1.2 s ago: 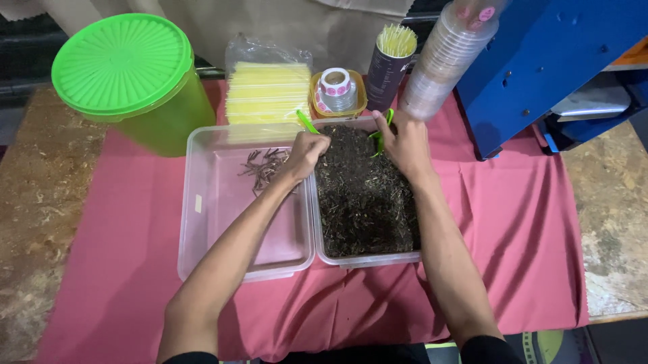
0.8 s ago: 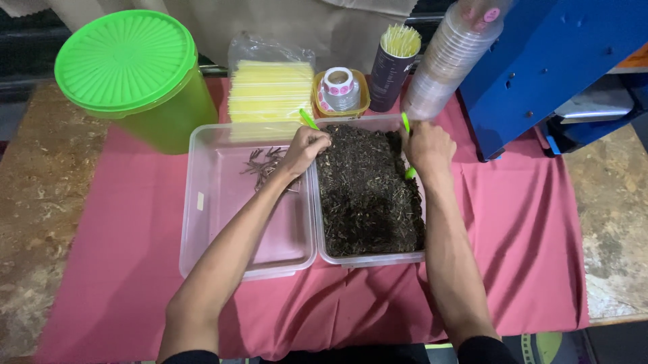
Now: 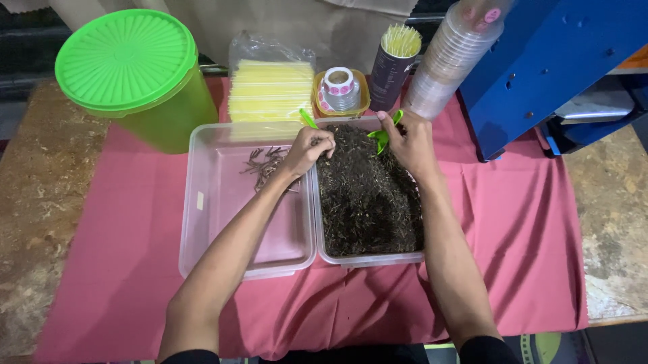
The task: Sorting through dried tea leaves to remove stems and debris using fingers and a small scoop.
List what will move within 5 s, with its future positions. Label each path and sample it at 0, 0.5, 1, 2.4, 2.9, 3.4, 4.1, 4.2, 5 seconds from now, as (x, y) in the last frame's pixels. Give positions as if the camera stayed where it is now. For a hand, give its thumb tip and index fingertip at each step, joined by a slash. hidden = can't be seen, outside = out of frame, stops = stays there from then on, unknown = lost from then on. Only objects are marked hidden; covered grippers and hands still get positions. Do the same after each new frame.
small green plastic scoop: (386, 132) (395, 127) (397, 155) (386, 128) (364, 131) (398, 137) (378, 140) (376, 140) (364, 141)
left hand: (336, 144)/(332, 159) (337, 147)/(335, 157) (345, 160)/(353, 149) (347, 151)/(350, 129) (344, 149)/(342, 141) (343, 154)/(350, 144) (346, 158)/(352, 153) (346, 156)/(353, 147) (348, 145)/(347, 137)
right hand: (380, 117)/(387, 133) (391, 109)/(404, 123) (384, 133)/(395, 145) (387, 109)/(389, 128) (365, 124)/(367, 126) (398, 106)/(408, 130) (373, 118)/(384, 138) (371, 118)/(383, 139) (361, 124)/(367, 136)

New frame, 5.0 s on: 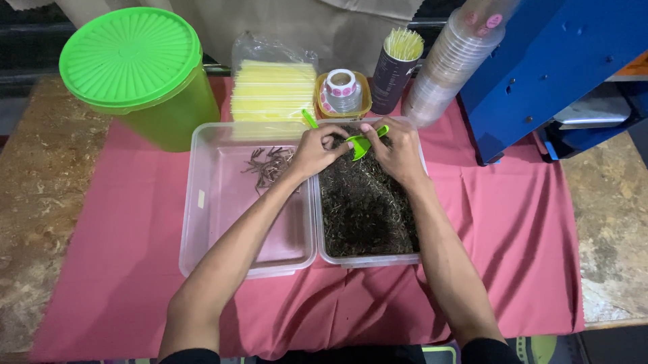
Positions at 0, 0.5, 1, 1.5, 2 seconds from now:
left hand: (349, 146)/(348, 139) (350, 147)/(344, 142) (349, 154)/(354, 148) (346, 158)/(355, 151) (345, 160)/(352, 150)

